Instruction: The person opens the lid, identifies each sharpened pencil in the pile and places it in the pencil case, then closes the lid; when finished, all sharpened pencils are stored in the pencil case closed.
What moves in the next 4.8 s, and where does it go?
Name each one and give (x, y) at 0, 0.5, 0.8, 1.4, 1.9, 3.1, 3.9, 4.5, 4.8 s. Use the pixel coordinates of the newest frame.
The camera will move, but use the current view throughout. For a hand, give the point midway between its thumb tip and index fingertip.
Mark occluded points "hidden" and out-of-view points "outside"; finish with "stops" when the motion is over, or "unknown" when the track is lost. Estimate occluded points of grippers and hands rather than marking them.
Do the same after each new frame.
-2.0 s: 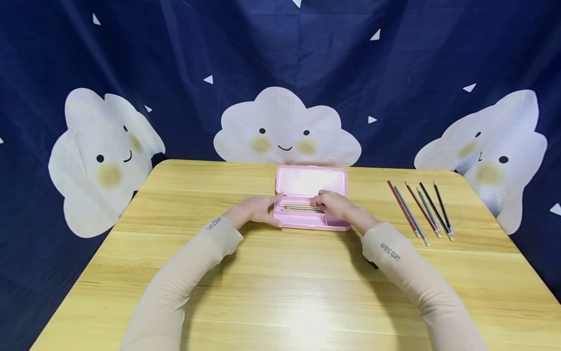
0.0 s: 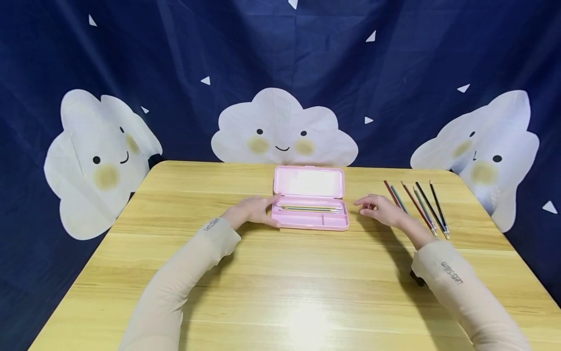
red sharpened pencil: (419, 208) (419, 208) (419, 208) (419, 208) (417, 207) (408, 200) (376, 197) (351, 203) (343, 202)
right hand: (358, 209) (383, 208) (395, 207) (415, 206) (418, 211) (412, 206) (384, 205) (363, 207) (353, 205)

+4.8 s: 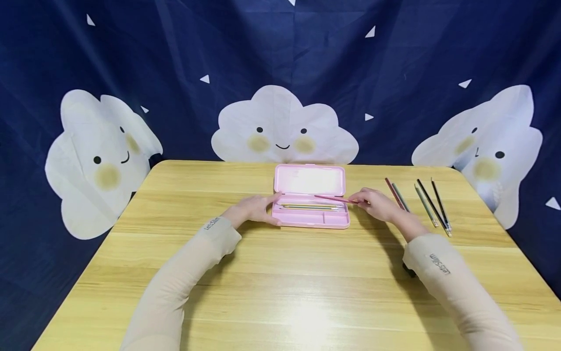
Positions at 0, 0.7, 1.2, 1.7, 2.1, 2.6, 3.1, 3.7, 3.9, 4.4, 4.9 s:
red sharpened pencil: (343, 200) (318, 200) (310, 202) stops
right hand: (354, 203) (330, 200) (320, 202) (319, 203) (326, 202) (341, 203) (364, 207) (393, 204) (402, 204) (420, 203) (423, 204)

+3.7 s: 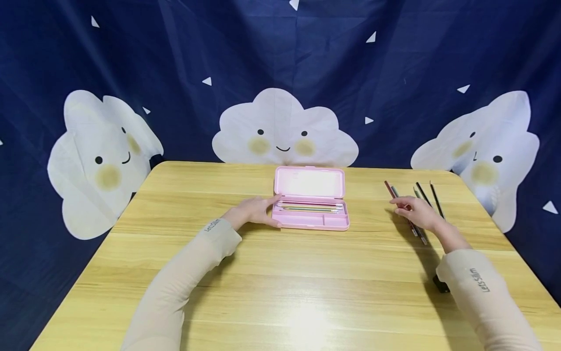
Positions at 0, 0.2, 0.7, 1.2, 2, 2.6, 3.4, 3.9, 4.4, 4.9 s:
green sharpened pencil: (419, 197) (419, 197) (419, 197) (422, 206) (423, 210) (408, 203) (365, 203) (333, 204) (314, 202) (310, 204)
right hand: (392, 207) (402, 206) (420, 206) (422, 207) (426, 211) (408, 203) (370, 208) (342, 206) (322, 203) (317, 204)

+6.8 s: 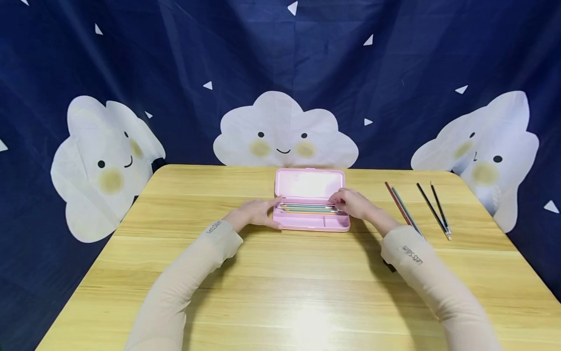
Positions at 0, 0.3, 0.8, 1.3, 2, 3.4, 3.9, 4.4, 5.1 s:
dark sharpened pencil: (441, 208) (441, 208) (441, 208) (441, 208) (441, 208) hidden hidden (440, 200) (395, 186)
right hand: (332, 205) (342, 204) (362, 208) (388, 210) (422, 210) unknown

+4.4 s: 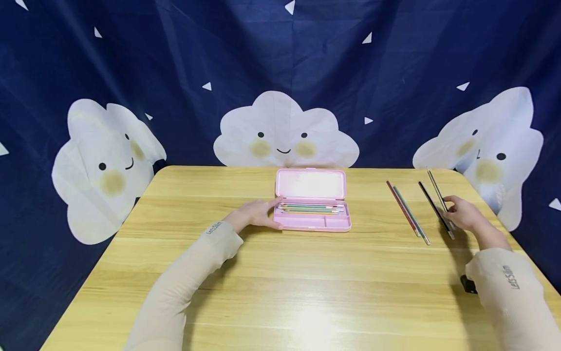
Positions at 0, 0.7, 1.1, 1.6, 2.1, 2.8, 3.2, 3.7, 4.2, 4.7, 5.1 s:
dark sharpened pencil: (441, 199) (395, 185) (367, 193) (329, 204) (312, 205) stops
right hand: (444, 206) (402, 197) (374, 200) (343, 208) (327, 207) (326, 205) (339, 199) (345, 192) (341, 189) (347, 188) (354, 188)

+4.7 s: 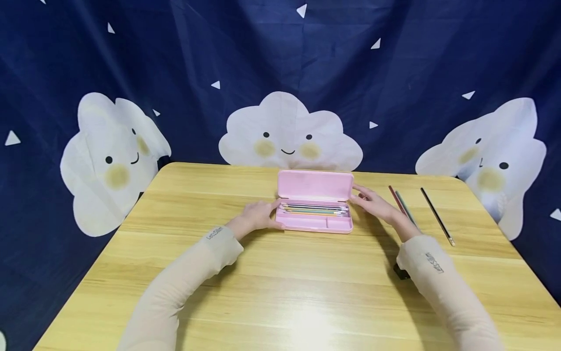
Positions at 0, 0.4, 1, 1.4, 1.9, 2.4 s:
left hand: (282, 214) (282, 214) (272, 209) (275, 202) (279, 208) unknown
right hand: (350, 190) (358, 190) (352, 207) (349, 212) (348, 214) unknown

